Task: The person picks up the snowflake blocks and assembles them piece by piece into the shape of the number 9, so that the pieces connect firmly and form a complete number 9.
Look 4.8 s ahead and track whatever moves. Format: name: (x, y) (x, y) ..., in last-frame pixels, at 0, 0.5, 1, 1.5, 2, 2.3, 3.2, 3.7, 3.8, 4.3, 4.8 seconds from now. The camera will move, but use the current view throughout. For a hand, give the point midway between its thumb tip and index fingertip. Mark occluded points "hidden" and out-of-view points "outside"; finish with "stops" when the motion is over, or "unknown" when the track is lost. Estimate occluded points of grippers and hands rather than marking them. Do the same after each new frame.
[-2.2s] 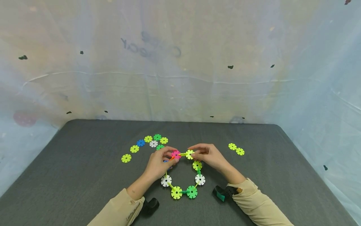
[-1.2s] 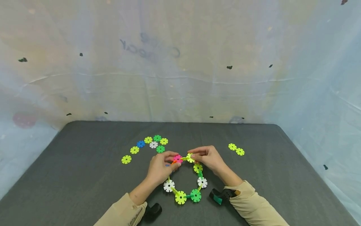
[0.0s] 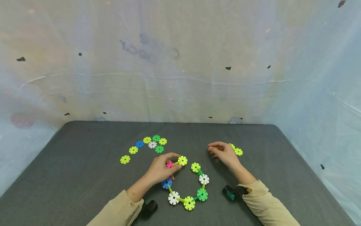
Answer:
yellow snowflake block: (232, 146) (231, 146) (227, 148) (219, 146) (204, 149) (195, 153) (189, 155) (188, 156) (188, 156) (189, 156) (185, 155)
right hand: (208, 147) (227, 143) (226, 149) (219, 147) (203, 151) (194, 155) (189, 158) (187, 160) (187, 159) (187, 160) (190, 161)

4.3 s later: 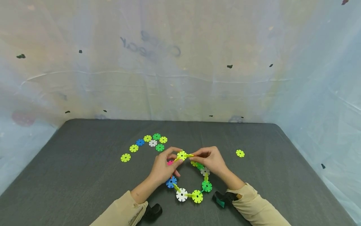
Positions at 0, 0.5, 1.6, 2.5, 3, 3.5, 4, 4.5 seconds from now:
ring of multicolored snowflake blocks: (188, 177) (186, 176) (187, 176) (179, 177) (175, 179) stops
yellow snowflake block: (190, 155) (186, 154) (187, 156) (178, 157) (171, 159) stops
left hand: (180, 156) (176, 156) (177, 156) (172, 157) (174, 160) stops
right hand: (188, 159) (190, 159) (189, 157) (182, 157) (180, 156) (195, 153) (214, 148) (230, 148)

